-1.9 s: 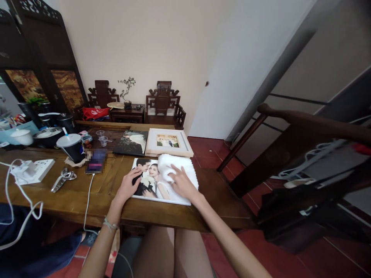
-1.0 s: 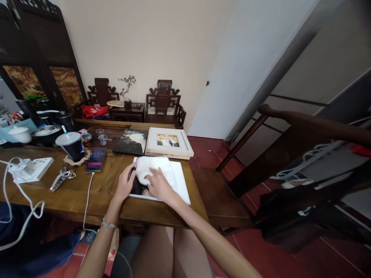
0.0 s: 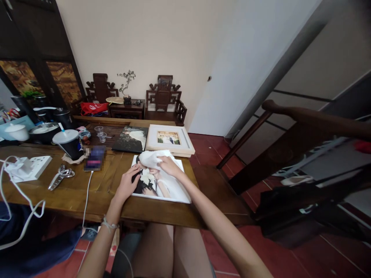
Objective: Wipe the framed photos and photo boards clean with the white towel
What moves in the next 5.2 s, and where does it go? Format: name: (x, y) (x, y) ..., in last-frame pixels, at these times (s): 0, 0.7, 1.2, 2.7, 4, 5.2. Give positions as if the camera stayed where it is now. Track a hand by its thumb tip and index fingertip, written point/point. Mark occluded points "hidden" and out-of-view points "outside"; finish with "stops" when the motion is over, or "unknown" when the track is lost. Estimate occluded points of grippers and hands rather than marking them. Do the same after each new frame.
white towel: (155, 159) (181, 180) (164, 194) (148, 158) (180, 174) (185, 181)
right hand: (160, 164)/(154, 165) (182, 196)/(170, 192) (163, 222)/(152, 217) (145, 167)/(136, 166) (177, 192)/(168, 188) (183, 193)/(174, 188)

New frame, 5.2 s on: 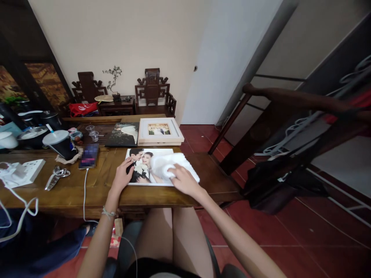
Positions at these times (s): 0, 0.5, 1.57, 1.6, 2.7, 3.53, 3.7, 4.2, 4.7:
white towel: (176, 167) (176, 173) (174, 161) (174, 160) (175, 170) (174, 180) (169, 176) (168, 167) (165, 158)
right hand: (174, 177)/(166, 175) (173, 191)/(166, 188) (172, 172)/(165, 170) (171, 169)/(165, 167) (171, 187)/(164, 182) (171, 200)/(162, 195) (169, 198)/(160, 194) (160, 181)/(155, 176) (160, 170)/(154, 167)

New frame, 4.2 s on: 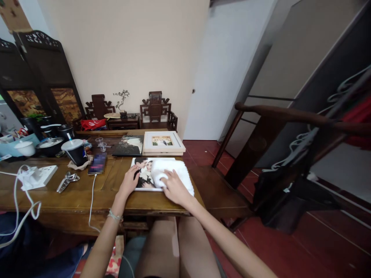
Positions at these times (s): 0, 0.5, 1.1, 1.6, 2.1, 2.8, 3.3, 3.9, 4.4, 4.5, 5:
white towel: (172, 173) (169, 165) (160, 166) (161, 180) (166, 164) (165, 161) (162, 159) (173, 175) (176, 172) (176, 178) (173, 161)
left hand: (139, 172)/(142, 168) (139, 173)/(142, 168) (139, 173)/(142, 168) (137, 172)/(143, 167) (135, 167)/(138, 161) (139, 173)/(144, 168) (139, 173)/(143, 168) (139, 173)/(143, 167) (139, 173)/(141, 169) (139, 174)/(141, 169) (141, 173)/(142, 166)
right hand: (165, 186)/(160, 182) (164, 176)/(159, 174) (160, 177)/(154, 177) (158, 196)/(151, 192) (156, 173)/(153, 169) (161, 166)/(157, 166) (159, 164)/(157, 162) (171, 188)/(165, 187) (172, 185)/(167, 183) (177, 195)/(169, 194) (167, 168)/(164, 167)

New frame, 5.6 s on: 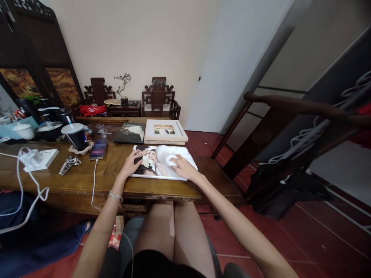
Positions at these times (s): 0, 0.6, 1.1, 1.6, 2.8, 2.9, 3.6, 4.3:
white towel: (176, 157) (179, 171) (174, 150) (173, 162) (155, 160) (161, 167) (148, 165) (146, 147)
left hand: (142, 160)/(144, 154) (142, 160)/(143, 153) (142, 161)/(143, 154) (142, 161)/(143, 153) (138, 158)/(143, 153) (138, 159)/(143, 153) (130, 151)/(134, 146) (140, 160)/(143, 155)
right hand: (174, 166)/(168, 165) (179, 187)/(172, 187) (167, 159)/(164, 157) (168, 173)/(163, 172) (153, 173)/(148, 170) (158, 182)/(152, 180) (149, 180)/(144, 181) (138, 150)/(139, 146)

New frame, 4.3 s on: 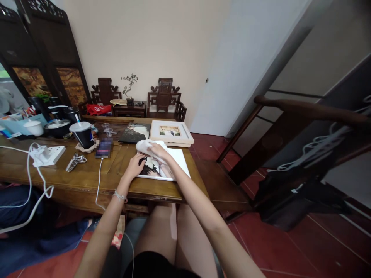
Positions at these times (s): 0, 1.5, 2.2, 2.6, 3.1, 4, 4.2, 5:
white towel: (151, 148) (173, 172) (176, 168) (174, 153) (172, 174) (173, 163) (175, 152) (179, 154)
right hand: (143, 150)/(144, 147) (169, 192)/(164, 191) (168, 185)/(167, 186) (167, 160)/(164, 160) (166, 188)/(164, 192) (169, 164)/(171, 175) (165, 153)/(162, 156) (167, 160)/(166, 159)

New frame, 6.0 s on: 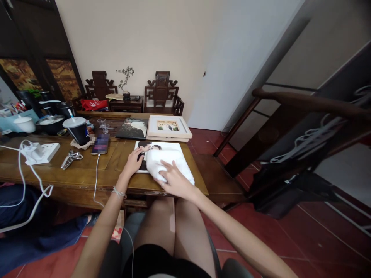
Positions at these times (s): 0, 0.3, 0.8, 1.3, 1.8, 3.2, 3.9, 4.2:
white towel: (168, 164) (173, 153) (176, 164) (167, 140) (162, 143) (199, 129) (199, 144) (181, 157)
white wedding photo board with yellow stand: (158, 158) (158, 158) (158, 158) (158, 158) (158, 158) (173, 140) (158, 159) (157, 161)
left hand: (142, 156)/(146, 150) (143, 156)/(146, 151) (142, 156)/(146, 150) (142, 156)/(146, 150) (142, 156)/(146, 150) (137, 147)/(133, 144) (139, 151)/(138, 155) (143, 152)/(139, 155)
right hand: (158, 179)/(158, 179) (164, 159)/(165, 163) (167, 174)/(168, 178) (156, 139)/(156, 141) (156, 140)/(157, 145) (181, 141)/(183, 142) (198, 160)/(190, 157) (182, 170)/(170, 165)

